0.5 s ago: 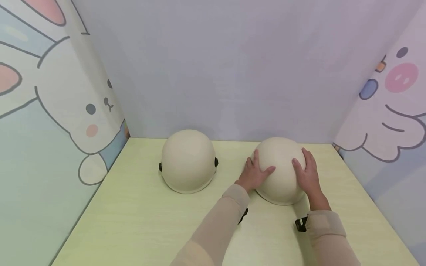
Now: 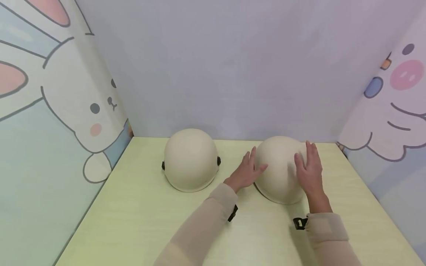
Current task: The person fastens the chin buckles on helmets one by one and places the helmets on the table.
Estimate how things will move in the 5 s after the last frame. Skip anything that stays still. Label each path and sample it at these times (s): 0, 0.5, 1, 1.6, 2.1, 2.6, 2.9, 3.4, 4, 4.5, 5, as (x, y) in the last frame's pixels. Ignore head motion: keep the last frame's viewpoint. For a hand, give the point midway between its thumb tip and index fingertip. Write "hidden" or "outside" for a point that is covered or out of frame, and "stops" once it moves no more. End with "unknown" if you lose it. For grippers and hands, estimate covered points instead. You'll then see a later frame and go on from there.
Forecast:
cream helmet: (191, 160) (191, 160) (191, 160) (191, 160) (192, 161) (193, 161) (195, 160) (199, 157) (204, 156) (208, 158) (208, 159)
left hand: (262, 155) (228, 148) (202, 145) (191, 146) (187, 146) (186, 145) (185, 144) (183, 141) (185, 143) (186, 150) (184, 156)
right hand: (306, 149) (273, 147) (243, 153) (223, 159) (219, 160) (218, 157) (220, 154) (223, 147) (226, 138) (225, 134) (219, 132)

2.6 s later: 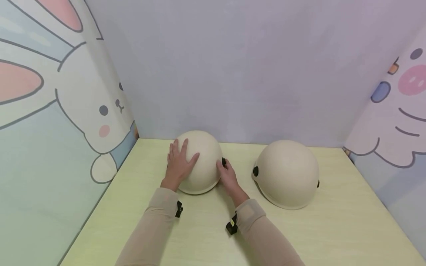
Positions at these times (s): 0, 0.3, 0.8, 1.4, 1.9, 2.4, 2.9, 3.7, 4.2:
cream helmet: (197, 163) (200, 161) (203, 159) (208, 158) (212, 160) (212, 161) (212, 161) (212, 162) (208, 168)
left hand: (191, 147) (190, 145) (187, 143) (189, 145) (190, 151) (188, 158) (195, 146) (200, 144) (202, 143)
right hand: (222, 160) (224, 156) (228, 149) (230, 141) (229, 136) (223, 134) (228, 134) (227, 139) (239, 149)

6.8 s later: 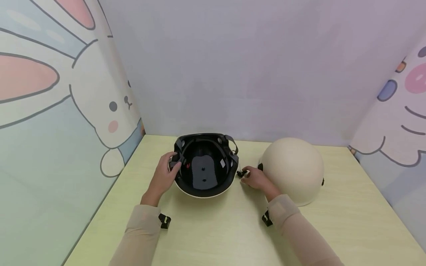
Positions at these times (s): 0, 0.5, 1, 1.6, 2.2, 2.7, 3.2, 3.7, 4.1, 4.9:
left hand: (177, 159) (180, 160) (182, 160) (185, 164) (183, 166) (182, 167) (183, 167) (188, 164) (188, 161) (193, 156)
right hand: (243, 177) (242, 177) (243, 178) (251, 173) (255, 171) (256, 164) (257, 160) (252, 154) (241, 151) (214, 158)

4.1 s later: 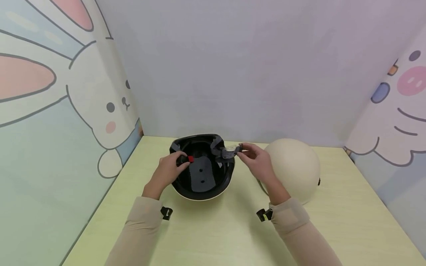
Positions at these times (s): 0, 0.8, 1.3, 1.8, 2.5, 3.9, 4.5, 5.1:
cream helmet: (202, 167) (203, 166) (203, 167) (206, 168) (205, 167) (209, 166) (216, 165) (221, 166)
left hand: (186, 161) (191, 156) (192, 158) (197, 164) (196, 163) (183, 155) (193, 161) (203, 167)
right hand: (239, 151) (212, 159) (206, 160) (203, 164) (204, 164) (232, 149) (235, 142) (226, 140)

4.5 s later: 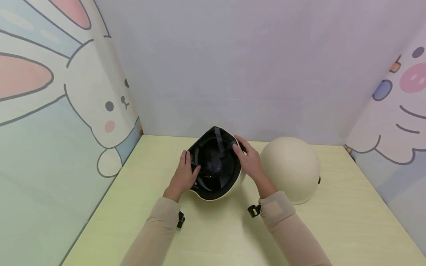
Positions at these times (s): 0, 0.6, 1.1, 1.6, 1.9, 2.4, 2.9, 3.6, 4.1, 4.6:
cream helmet: (216, 164) (220, 165) (219, 167) (218, 166) (220, 166) (220, 166) (218, 166) (213, 164) (218, 163) (226, 162)
left hand: (193, 160) (202, 166) (201, 166) (200, 166) (201, 166) (200, 166) (196, 157) (227, 147) (226, 143) (223, 139)
right hand: (234, 141) (226, 140) (215, 142) (214, 140) (227, 140) (240, 147) (242, 148) (238, 152) (241, 148) (242, 142)

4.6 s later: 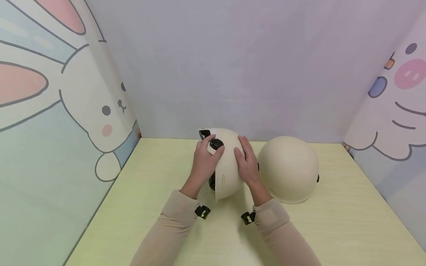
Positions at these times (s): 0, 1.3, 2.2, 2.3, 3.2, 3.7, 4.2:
cream helmet: (223, 163) (219, 164) (210, 164) (209, 164) (201, 167) stops
left hand: (220, 140) (205, 142) (189, 144) (186, 145) (175, 158) (175, 159) (180, 160)
right hand: (238, 142) (226, 139) (226, 143) (226, 143) (219, 150) (215, 151) (210, 153)

